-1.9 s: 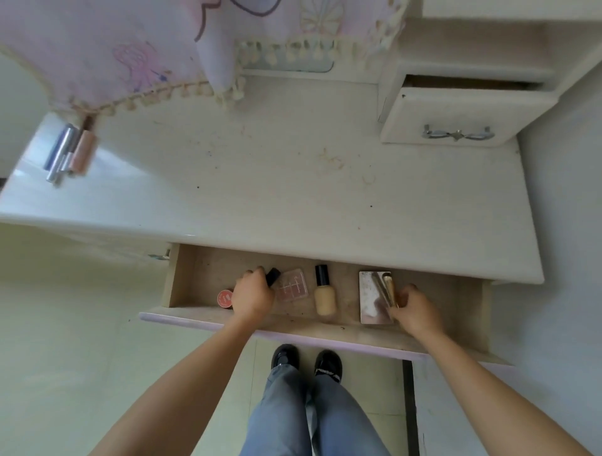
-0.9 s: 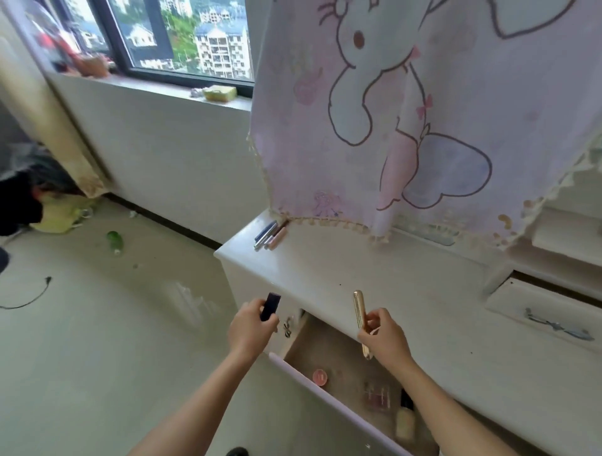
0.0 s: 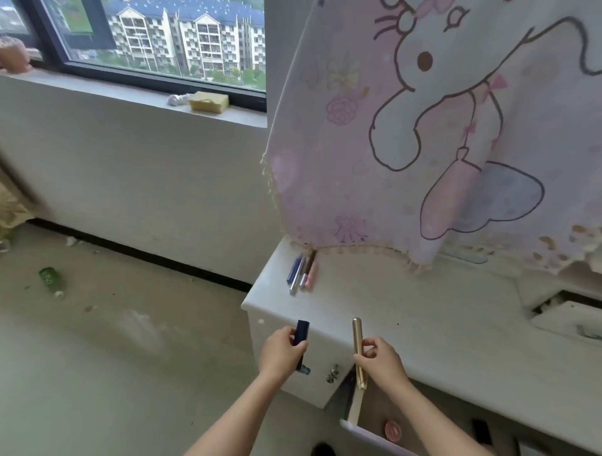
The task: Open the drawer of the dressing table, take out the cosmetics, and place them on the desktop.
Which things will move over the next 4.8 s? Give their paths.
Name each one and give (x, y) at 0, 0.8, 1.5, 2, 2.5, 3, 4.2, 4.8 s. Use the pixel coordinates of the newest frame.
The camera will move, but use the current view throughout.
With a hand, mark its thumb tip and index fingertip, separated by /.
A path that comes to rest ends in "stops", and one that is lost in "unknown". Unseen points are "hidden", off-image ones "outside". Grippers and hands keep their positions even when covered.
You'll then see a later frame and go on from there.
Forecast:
navy lipstick tube: (300, 340) (323, 276) (317, 276) stops
gold mascara tube: (359, 352) (342, 294) (332, 285) (325, 283) stops
left hand: (304, 339)/(301, 335) (325, 277)/(321, 277) (318, 269)/(313, 270) (298, 267)/(291, 261) (294, 266)/(292, 261) (294, 262)/(294, 252) outside outside/(474, 447)
right hand: (355, 356)/(360, 344) (340, 292)/(344, 289) (331, 283)/(336, 283) (324, 280)/(330, 280) (324, 278)/(331, 280) (330, 284)/(349, 277) outside outside

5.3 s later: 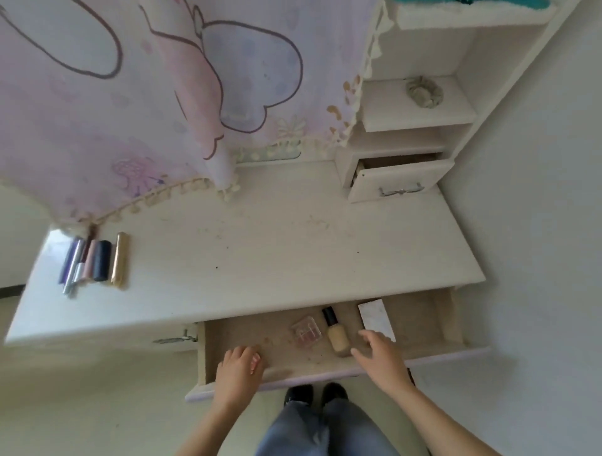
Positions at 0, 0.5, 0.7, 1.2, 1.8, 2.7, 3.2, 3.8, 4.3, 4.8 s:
small round red jar: (256, 360) hidden hidden hidden (258, 340) (162, 276) (152, 240) (160, 248) stops
foundation bottle with black cap: (336, 332) (335, 331) (333, 333) (334, 328) (344, 310) (250, 240) (187, 208) (195, 216) stops
left hand: (259, 357)/(259, 352) (253, 342)/(246, 340) (251, 349)/(243, 348) (250, 349)/(246, 349) (263, 350)/(254, 328) (171, 277)/(157, 262) (150, 237)/(147, 238) (159, 249)/(150, 240) (191, 238)/(188, 227) (314, 329)/(310, 325)
right hand: (351, 346)/(356, 327) (337, 333)/(342, 320) (330, 333)/(339, 320) (326, 337)/(339, 324) (337, 328)/(337, 303) (244, 261)/(244, 242) (177, 212)/(179, 204) (185, 222)/(189, 212) (248, 243)/(257, 218) (385, 310)/(387, 301)

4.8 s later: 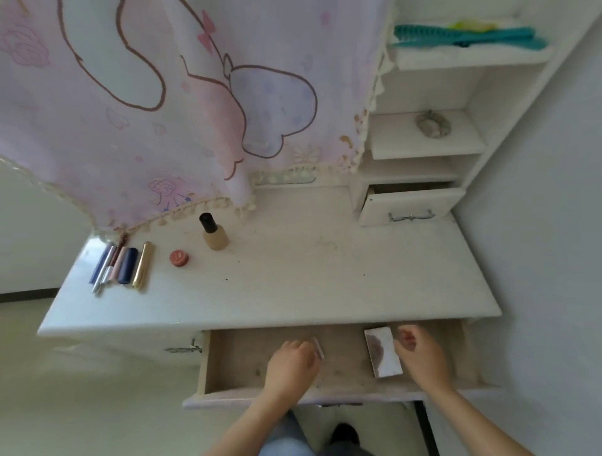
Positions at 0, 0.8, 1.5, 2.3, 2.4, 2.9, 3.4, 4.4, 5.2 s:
small clear eyeshadow palette: (315, 349) (317, 353) (317, 355) (309, 355) (302, 335) (264, 272) (261, 260) stops
lilac rectangular makeup case: (383, 352) (389, 354) (381, 349) (389, 341) (382, 323) (323, 260) (306, 248) (311, 250) (311, 250)
left hand: (317, 352)/(315, 349) (322, 364)/(317, 347) (314, 363)/(311, 343) (321, 382)/(304, 350) (314, 351)/(296, 318) (271, 276)/(254, 249) (268, 286)/(256, 255) (301, 377)/(292, 357) (312, 434)/(310, 419)
right hand: (393, 342)/(396, 333) (386, 361)/(397, 352) (368, 365)/(396, 337) (393, 367)/(391, 324) (386, 348)/(386, 308) (322, 275)/(327, 250) (302, 262)/(312, 246) (352, 363)/(361, 331) (383, 400)/(384, 372)

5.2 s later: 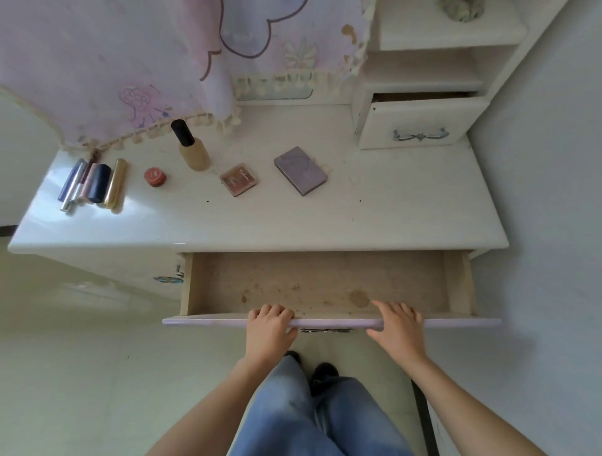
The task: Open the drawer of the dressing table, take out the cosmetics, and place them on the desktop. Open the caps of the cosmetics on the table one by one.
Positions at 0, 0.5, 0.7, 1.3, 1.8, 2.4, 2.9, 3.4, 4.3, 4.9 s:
blue cosmetic pen: (70, 181) (70, 181) (70, 181) (70, 181) (70, 181) (70, 181) (70, 181) (70, 181) (67, 178) (14, 144)
left hand: (292, 349)/(290, 335) (295, 342)/(290, 323) (294, 328)/(284, 276) (296, 300)/(280, 252) (297, 285)/(280, 253) (253, 258)/(238, 232) (58, 328)/(19, 306) outside (48, 191)/(55, 193) outside
right hand: (366, 321)/(370, 295) (369, 312)/(375, 284) (370, 336)/(387, 275) (372, 297)/(382, 254) (374, 286)/(379, 254) (357, 263)/(363, 219) (203, 254)/(194, 221) (34, 209)/(42, 194) (72, 150)/(77, 156) (31, 131)/(31, 132)

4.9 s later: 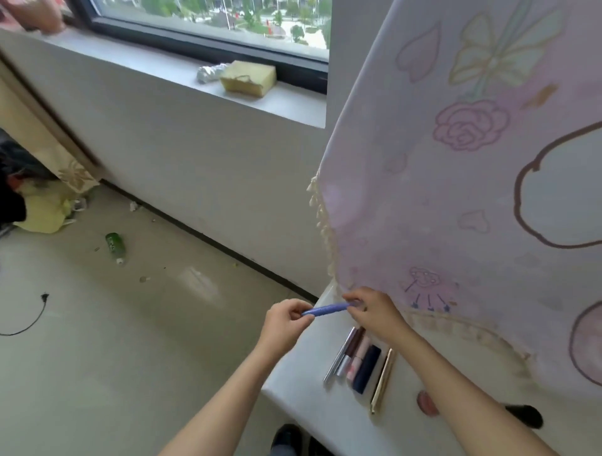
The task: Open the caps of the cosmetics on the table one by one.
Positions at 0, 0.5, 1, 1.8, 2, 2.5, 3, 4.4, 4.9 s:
blue cosmetic pen: (329, 308) (291, 240) (317, 241) (303, 261) (299, 268) (295, 281) (301, 293) (320, 341) (319, 344)
blue pen cap: hidden hidden hidden hidden hidden (326, 272) (341, 275) (334, 314) (335, 315)
left hand: (308, 315)/(315, 311) (319, 265)/(329, 258) (303, 254)/(306, 239) (288, 265)/(294, 258) (289, 272)/(294, 262) (288, 286)/(294, 278) (287, 295)/(293, 313) (317, 341)/(306, 336) (326, 404)/(317, 394)
right hand: (350, 305)/(342, 294) (319, 265)/(309, 275) (339, 212)/(340, 228) (319, 237)/(323, 257) (308, 248)/(311, 250) (333, 266)/(320, 267) (349, 274)/(336, 266) (349, 304)/(332, 294) (356, 319)/(348, 312)

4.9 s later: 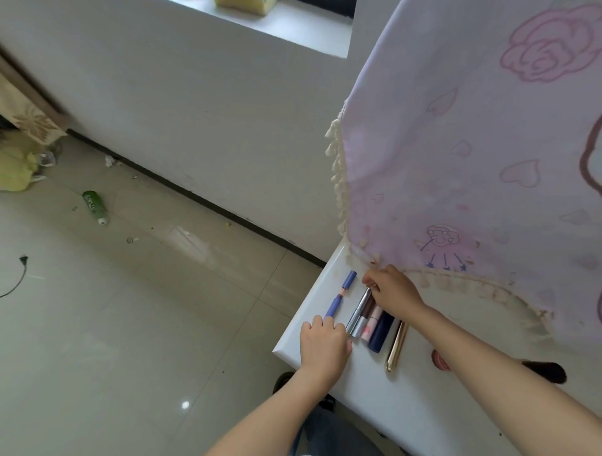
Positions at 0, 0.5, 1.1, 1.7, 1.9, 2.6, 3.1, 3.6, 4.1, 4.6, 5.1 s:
silver cosmetic pen: (358, 311) (360, 291) (367, 259) (370, 271) (368, 273) (343, 294) (328, 298) (338, 319) (347, 322) (351, 310) (352, 313)
silver pen cap: hidden hidden hidden hidden hidden (394, 264) (396, 262) (378, 274) (368, 290) (360, 286) (356, 289)
left hand: (342, 368)/(335, 360) (337, 309)/(331, 320) (337, 257)/(325, 255) (331, 265)/(322, 259) (331, 268)/(324, 249) (324, 284)/(319, 272) (319, 297)/(303, 290) (328, 318)/(325, 329) (338, 326)/(331, 326) (335, 354)/(333, 334) (332, 353)/(335, 337)
right hand: (372, 285)/(363, 277) (383, 263)/(377, 253) (403, 234)/(404, 245) (398, 225)/(392, 233) (402, 258)/(398, 241) (394, 277)/(391, 258) (409, 266)/(395, 246) (389, 270)/(380, 263) (382, 278)/(370, 275) (374, 268)/(360, 267) (366, 272)/(355, 269)

